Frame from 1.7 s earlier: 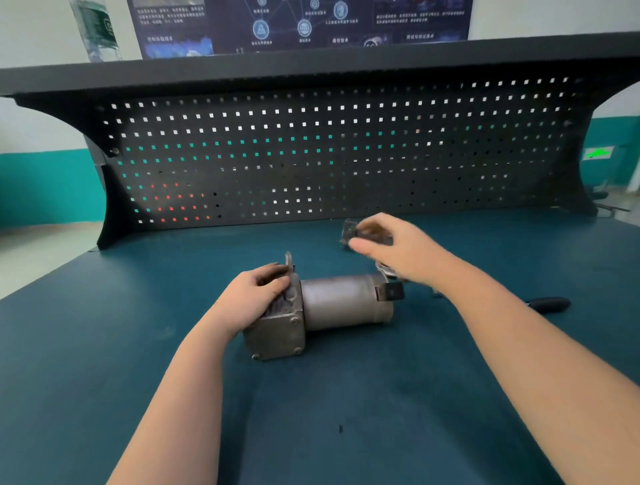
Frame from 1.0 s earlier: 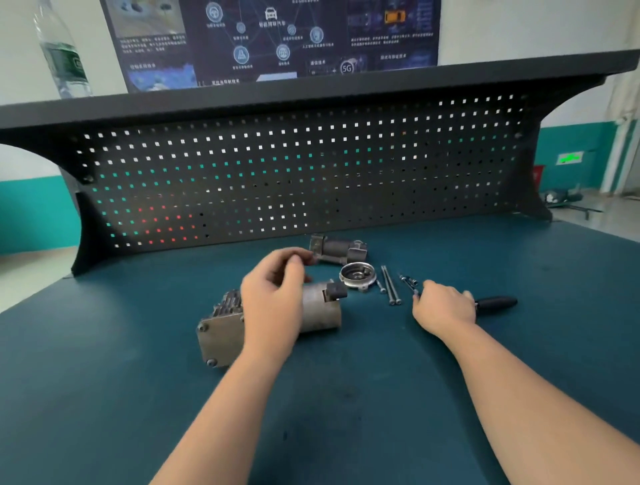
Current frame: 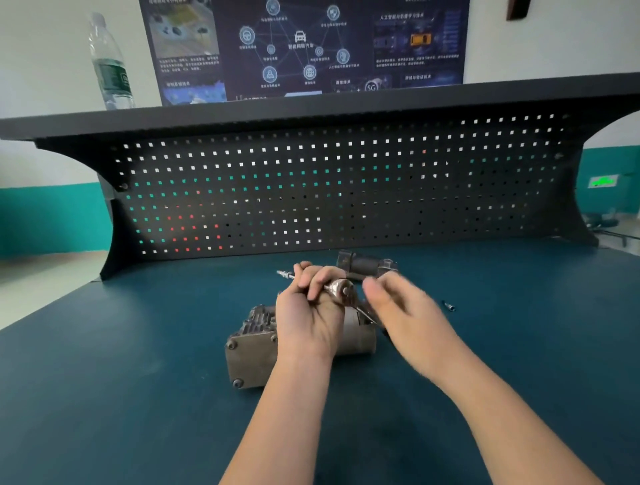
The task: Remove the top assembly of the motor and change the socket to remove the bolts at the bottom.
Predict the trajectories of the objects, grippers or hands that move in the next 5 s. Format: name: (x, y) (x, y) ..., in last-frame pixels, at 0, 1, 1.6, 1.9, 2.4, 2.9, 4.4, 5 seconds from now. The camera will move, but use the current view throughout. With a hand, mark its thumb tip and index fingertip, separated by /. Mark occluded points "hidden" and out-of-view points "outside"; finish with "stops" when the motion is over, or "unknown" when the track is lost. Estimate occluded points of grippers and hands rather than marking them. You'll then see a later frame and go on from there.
ratchet wrench with black handle: (374, 322) (412, 321) (397, 327) (398, 322) (396, 340) (371, 331) (436, 316) (366, 343)
chrome extension bar: (316, 283) (320, 273) (362, 293) (354, 292) (360, 298) (337, 302) hidden (462, 306)
small chrome bit socket: (286, 274) (268, 275) (321, 284) (310, 273) (314, 279) (316, 280) (333, 286) (348, 281)
left hand: (312, 264)/(305, 265) (329, 261)/(332, 260) (308, 268)/(325, 271) (300, 257)/(315, 260) (305, 260)/(316, 263) (315, 266)/(321, 265) (331, 274)/(343, 273) (343, 270)/(364, 283)
right hand: (364, 278)/(370, 306) (416, 244)/(398, 279) (376, 285)/(393, 297) (362, 282)/(380, 314) (370, 295)/(400, 307) (343, 301)/(346, 321) (415, 263)/(416, 291) (364, 279)/(354, 301)

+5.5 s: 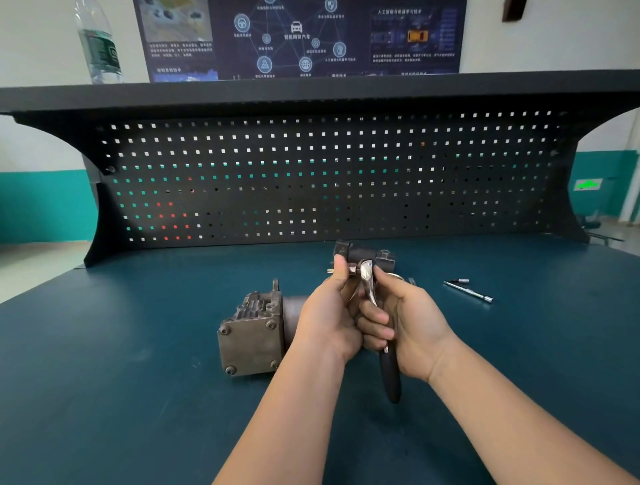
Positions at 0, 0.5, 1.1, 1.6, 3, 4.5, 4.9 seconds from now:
ratchet wrench with black handle: (381, 328) (387, 331) (391, 329) (380, 330) (417, 305) (383, 288) (377, 284)
small chrome bit socket: (346, 270) (351, 272) (360, 267) (338, 275) (353, 321) hidden hidden
left hand: (341, 251)/(385, 281) (352, 258)/(373, 277) (363, 255)/(374, 282) (296, 277)/(295, 273) (377, 315)/(386, 319) (355, 321)/(372, 319) (361, 318)/(375, 328)
right hand: (372, 267)/(359, 291) (376, 268)/(366, 291) (379, 262)/(369, 288) (352, 274)/(354, 318) (373, 327)/(369, 308) (373, 259)/(387, 274) (364, 257)/(377, 267)

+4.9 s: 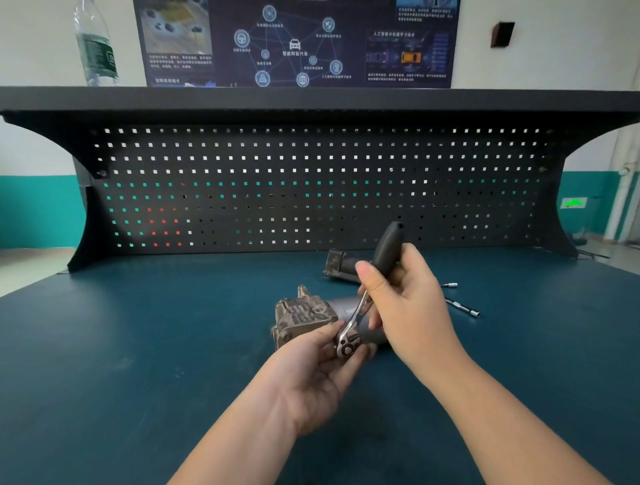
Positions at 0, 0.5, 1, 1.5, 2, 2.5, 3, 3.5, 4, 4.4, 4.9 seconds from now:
gray motor with metal housing: (337, 313) (337, 313) (337, 313) (337, 323) (341, 331) (331, 320) (319, 312) stops
ratchet wrench with black handle: (371, 289) (398, 337) (369, 282) (386, 309) (435, 293) (409, 294) (391, 306) (391, 309) (390, 319) (378, 298) (385, 312)
small chrome bit socket: hidden hidden (343, 326) (345, 352) (379, 321) (350, 320) (336, 326) (336, 333) (338, 335) (326, 327) (326, 325)
left hand: (354, 326)/(368, 336) (353, 326)/(364, 336) (356, 327)/(366, 316) (325, 316)/(308, 275) (337, 362)/(340, 312) (322, 325)/(330, 313) (336, 354)/(357, 347) (344, 349)/(357, 349) (339, 335)/(355, 342) (346, 317)/(353, 323) (348, 318)/(356, 323)
right hand: (358, 262)/(371, 271) (402, 324)/(400, 324) (351, 280)/(342, 255) (375, 280)/(387, 287) (441, 262)/(446, 267) (412, 260)/(417, 274) (395, 285)/(397, 291) (393, 285)/(395, 286) (393, 298)/(393, 305) (377, 259)/(387, 277) (394, 282)/(389, 303)

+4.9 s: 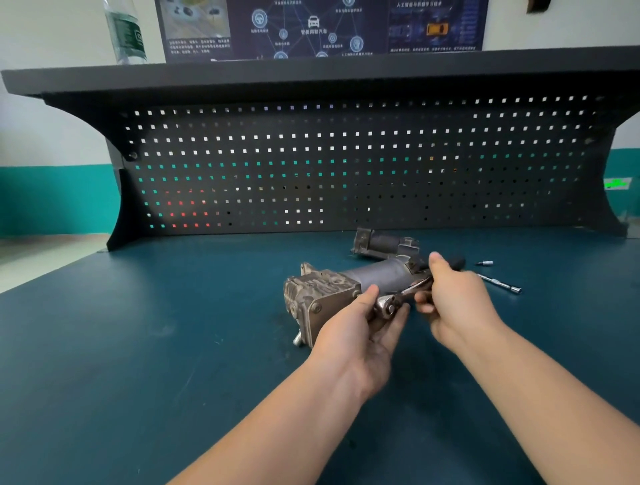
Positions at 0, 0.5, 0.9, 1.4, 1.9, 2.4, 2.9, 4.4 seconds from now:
ratchet wrench with black handle: (422, 284) (407, 256) (420, 272) (414, 264) (400, 263) (406, 255) (409, 255) (423, 287)
left hand: (386, 288)/(394, 293) (381, 298)/(393, 297) (385, 295)/(394, 298) (384, 298)/(392, 295) (382, 292)/(393, 292) (382, 291)/(393, 294) (387, 291)/(400, 300) (383, 300)/(398, 310)
right hand: (432, 254)/(427, 274) (390, 226)/(401, 221) (425, 234)/(425, 248) (410, 226)/(411, 233) (383, 235)/(390, 226) (394, 227)/(396, 228) (398, 225)/(401, 234) (427, 252)/(421, 265)

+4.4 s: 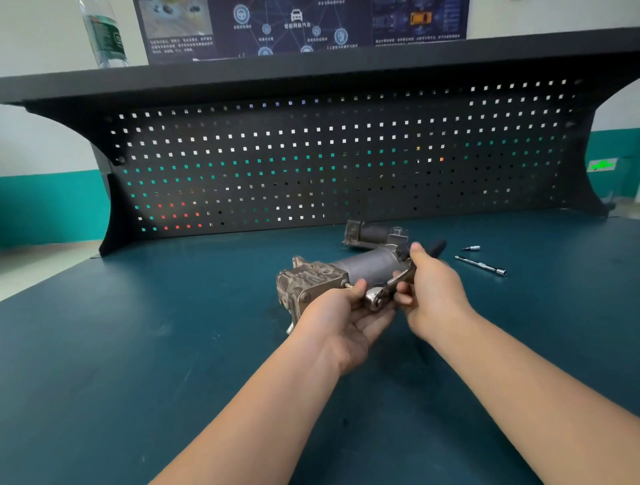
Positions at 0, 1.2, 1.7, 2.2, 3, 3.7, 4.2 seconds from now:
ratchet wrench with black handle: (409, 273) (403, 254) (409, 272) (410, 284) (408, 268) (407, 280) (416, 262)
small chrome bit socket: (350, 286) (350, 284) (349, 285) (349, 285) (351, 287) (349, 287) (364, 284)
left hand: (371, 287)/(386, 296) (372, 282)/(385, 291) (373, 281)/(383, 291) (374, 286)/(384, 292) (374, 286)/(384, 296) (374, 287)/(387, 294) (346, 298)/(335, 252)
right hand: (412, 239)/(407, 252) (406, 217)/(406, 236) (415, 242)/(409, 255) (407, 270)/(404, 273) (410, 236)/(409, 250) (412, 256)/(407, 266) (427, 232)/(414, 249)

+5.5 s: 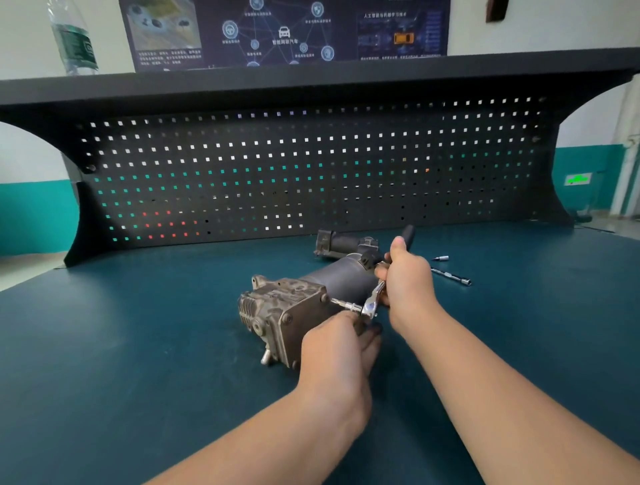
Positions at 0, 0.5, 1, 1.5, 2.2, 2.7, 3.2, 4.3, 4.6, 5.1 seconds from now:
ratchet wrench with black handle: (388, 273) (385, 277) (392, 291) (326, 252) (364, 252) (361, 254) (349, 255) (360, 253) (356, 253) (367, 253)
small chrome bit socket: (345, 304) (338, 302) (333, 300) (325, 300) stops
left hand: (360, 320)/(374, 308) (355, 302)/(368, 301) (348, 296)/(358, 303) (354, 292)/(364, 289) (353, 297)/(363, 295) (350, 300)/(359, 297) (348, 297)/(358, 293) (349, 298)/(359, 296) (348, 295)/(359, 295) (348, 292)/(362, 299)
right hand: (397, 238)/(382, 257) (394, 240)/(378, 261) (388, 277)/(384, 280) (299, 242)/(303, 241) (351, 223)/(354, 243) (350, 224)/(353, 249) (332, 234)/(340, 251) (347, 224)/(355, 247) (341, 230)/(349, 248) (363, 221)/(362, 243)

